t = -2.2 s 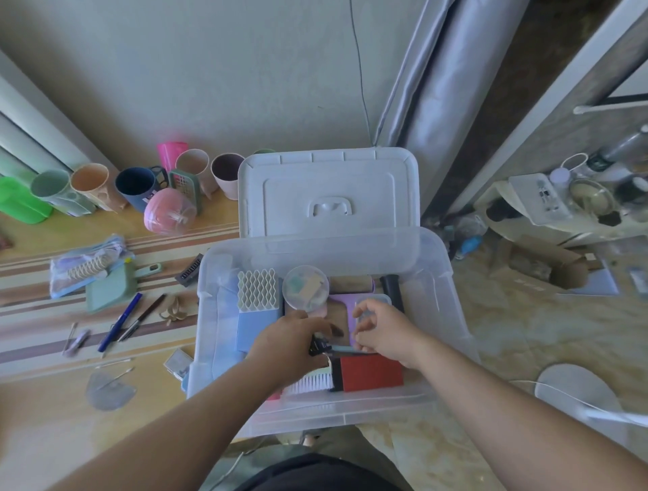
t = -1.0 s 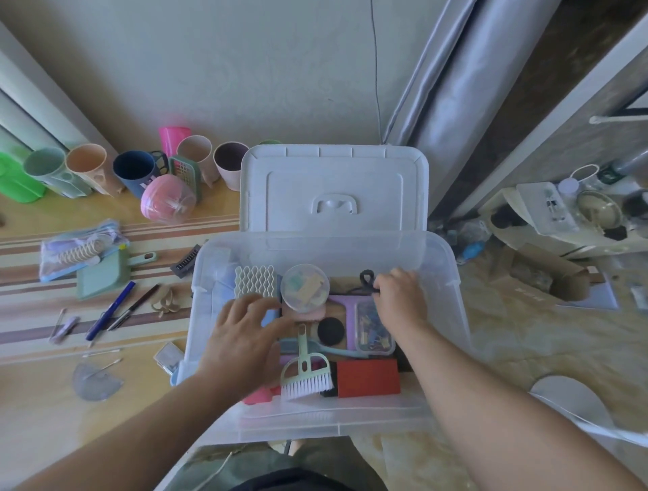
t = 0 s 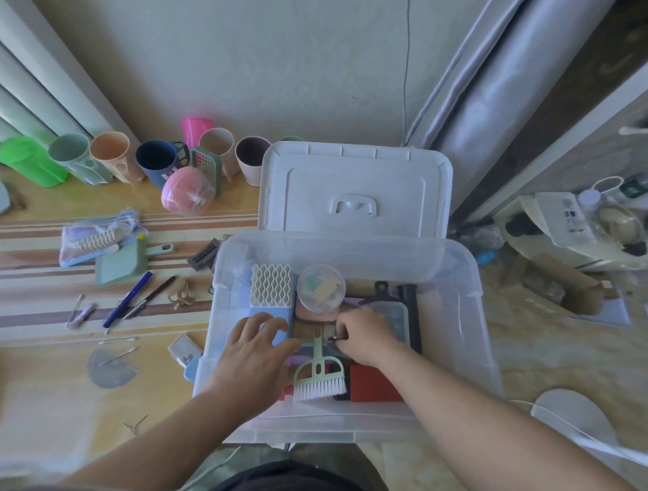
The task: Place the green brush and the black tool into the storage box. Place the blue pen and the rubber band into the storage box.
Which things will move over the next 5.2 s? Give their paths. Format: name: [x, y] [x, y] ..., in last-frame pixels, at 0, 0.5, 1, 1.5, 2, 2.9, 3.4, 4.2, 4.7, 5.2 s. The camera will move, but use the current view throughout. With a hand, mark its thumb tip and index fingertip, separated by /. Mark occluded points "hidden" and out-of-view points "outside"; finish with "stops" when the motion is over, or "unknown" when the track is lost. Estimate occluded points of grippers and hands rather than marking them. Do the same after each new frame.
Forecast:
round black hair claw: [339, 335] [381, 327] [386, 320] stops
blue and black pens: [138, 299] [138, 299] [138, 299] [138, 299] [133, 289] [137, 308] [155, 259] [346, 322] [324, 335] [325, 334]
beige hair claw: [182, 295] [182, 295] [182, 295] [182, 295] [174, 291] [248, 286] [349, 333] hidden hidden hidden
left hand: [287, 367]/[289, 353] [304, 374]/[310, 349] [300, 363]/[314, 334] [110, 330]/[108, 302] [120, 317]/[123, 298] [122, 321]/[111, 329] [162, 275]/[160, 278] [357, 353]/[355, 310] [303, 359]/[299, 344] [291, 354]/[304, 336]
right hand: [339, 341]/[339, 337] [377, 345]/[388, 338] [378, 333]/[390, 312] [141, 290]/[134, 262] [159, 295]/[163, 292] [246, 286]/[250, 255] [343, 317]/[352, 314] [346, 337]/[334, 322] [342, 339]/[335, 338] [340, 328]/[328, 316]

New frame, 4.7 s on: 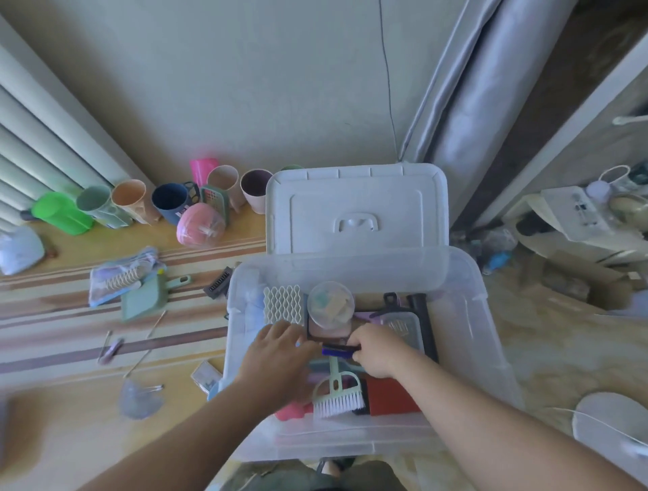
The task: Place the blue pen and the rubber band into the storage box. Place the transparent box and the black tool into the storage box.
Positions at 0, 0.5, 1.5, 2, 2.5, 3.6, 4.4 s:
blue and black pens: [338, 351] [339, 350] [354, 358] stops
clear plastic protractor: [140, 401] [140, 401] [146, 400] [107, 345] [232, 318] [358, 368] [360, 343]
small flat transparent box: [207, 376] [207, 376] [206, 374] [128, 347] [292, 314] hidden [404, 391]
left hand: [316, 374]/[312, 361] [304, 370]/[315, 352] [129, 421]/[135, 388] [96, 365]/[97, 331] [209, 347]/[218, 294] [363, 383]/[360, 345] [220, 326]/[220, 309]
right hand: [355, 353]/[348, 353] [351, 342]/[339, 332] [209, 392]/[213, 366] [121, 347]/[127, 303] [280, 304]/[284, 264] [359, 392]/[357, 352] [357, 362]/[358, 316]

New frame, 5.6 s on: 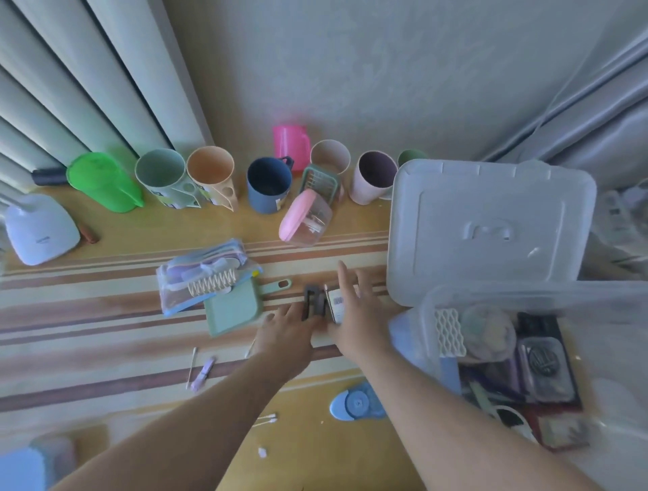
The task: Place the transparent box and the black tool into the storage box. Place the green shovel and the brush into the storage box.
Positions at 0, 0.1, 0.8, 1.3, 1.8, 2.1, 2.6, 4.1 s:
black rectangular hair claw: [314, 302] [299, 318] [291, 338] [378, 326] [505, 392] [537, 429] [491, 444] hidden
brown square bottle with label: [337, 304] [338, 307] [319, 292] [544, 375] [478, 372] [471, 368] stops
cream spiral hair coil: [213, 282] [213, 282] [213, 282] [213, 282] [213, 282] [213, 282] [213, 282] [227, 280]
left hand: [323, 340]/[321, 316] [297, 354]/[311, 334] [304, 350]/[302, 336] [425, 362]/[416, 314] [579, 448]/[548, 387] [606, 459]/[565, 408] [527, 426]/[514, 393] [223, 301]/[222, 272]
right hand: [333, 323]/[340, 263] [327, 334]/[354, 273] [327, 339]/[346, 288] [607, 429]/[591, 362] [544, 401]/[525, 364] [588, 469]/[555, 413] [539, 487]/[515, 441] [267, 311]/[262, 274]

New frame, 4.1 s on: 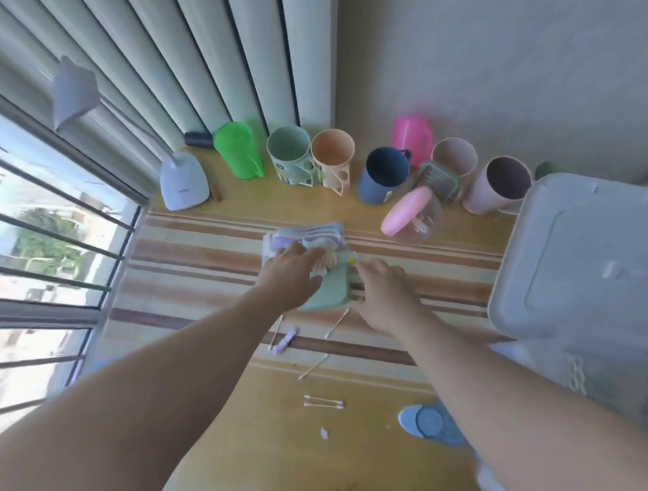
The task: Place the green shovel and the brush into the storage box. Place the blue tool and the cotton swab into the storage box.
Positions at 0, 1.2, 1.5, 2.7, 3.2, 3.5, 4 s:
small green dustpan: [331, 288] outside outside outside stops
cream spiral hair coil: [324, 260] [625, 433] outside outside outside outside outside
left hand: [317, 279]/[320, 251] outside/[620, 438] outside outside outside outside [469, 452]/[475, 406]
right hand: [355, 300]/[357, 262] outside outside outside outside outside outside/[561, 444]

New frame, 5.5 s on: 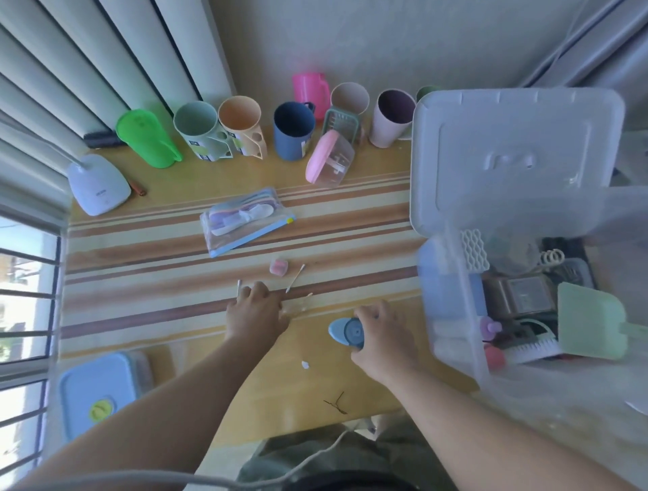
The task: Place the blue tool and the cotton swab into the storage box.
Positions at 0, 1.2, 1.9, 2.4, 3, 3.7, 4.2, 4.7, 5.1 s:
blue correction tape: [347, 332] [350, 336] [549, 268] [565, 255] [573, 265] stops
bunch of cotton swabs: [297, 307] [310, 319] [469, 251] [607, 283] [586, 284] hidden hidden hidden hidden
small pink container: [278, 267] [278, 267] [278, 267] [278, 267] [278, 267] [278, 267] [278, 265] [277, 264] [280, 281]
purple clip with cotton swab: [239, 290] [239, 290] [239, 290] [239, 290] [239, 290] [239, 290] [244, 293] [249, 296] [262, 309]
left hand: [286, 317]/[275, 308] [286, 325]/[287, 322] [464, 262]/[467, 261] [587, 296]/[604, 297] [602, 301]/[596, 299] [547, 336]/[540, 300] [331, 296]/[323, 273] [250, 291]/[231, 302] [257, 304]/[247, 313]
right hand: [356, 349]/[357, 317] [359, 350]/[360, 320] [559, 295]/[558, 254] [584, 275]/[585, 248] [593, 297]/[585, 296] [568, 328]/[549, 289] [417, 304]/[397, 267] [288, 273]/[274, 270] [281, 280]/[280, 281]

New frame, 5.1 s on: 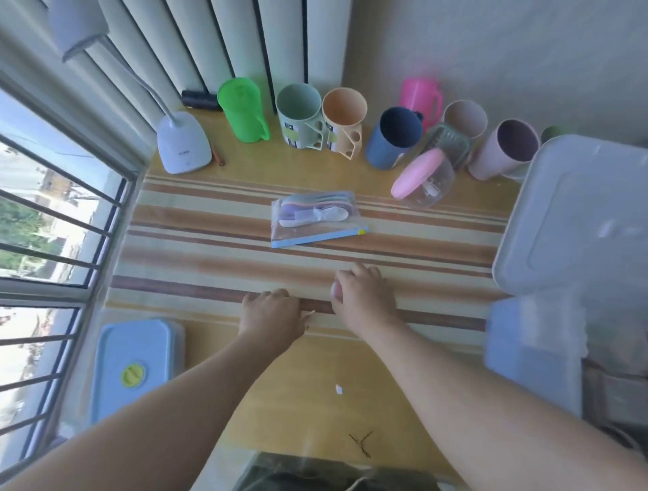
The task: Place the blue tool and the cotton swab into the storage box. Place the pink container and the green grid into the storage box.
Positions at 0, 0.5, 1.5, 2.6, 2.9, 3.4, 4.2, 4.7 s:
small pink container: [335, 292] [599, 336] hidden hidden hidden hidden hidden hidden
purple clip with cotton swab: [308, 315] [545, 309] hidden hidden hidden hidden hidden hidden
clear zip pouch with brushes: [317, 219] hidden hidden [324, 217] [320, 241] [366, 324] outside outside
left hand: [308, 311]/[294, 316] [572, 325]/[536, 324] outside/[635, 461] [312, 248]/[307, 188] [305, 255]/[308, 220] [333, 352]/[356, 304] outside/[627, 422] outside
right hand: [339, 293]/[340, 294] [616, 353]/[619, 330] outside/[618, 452] [351, 242]/[341, 193] [340, 258]/[328, 216] [400, 332]/[391, 316] outside outside

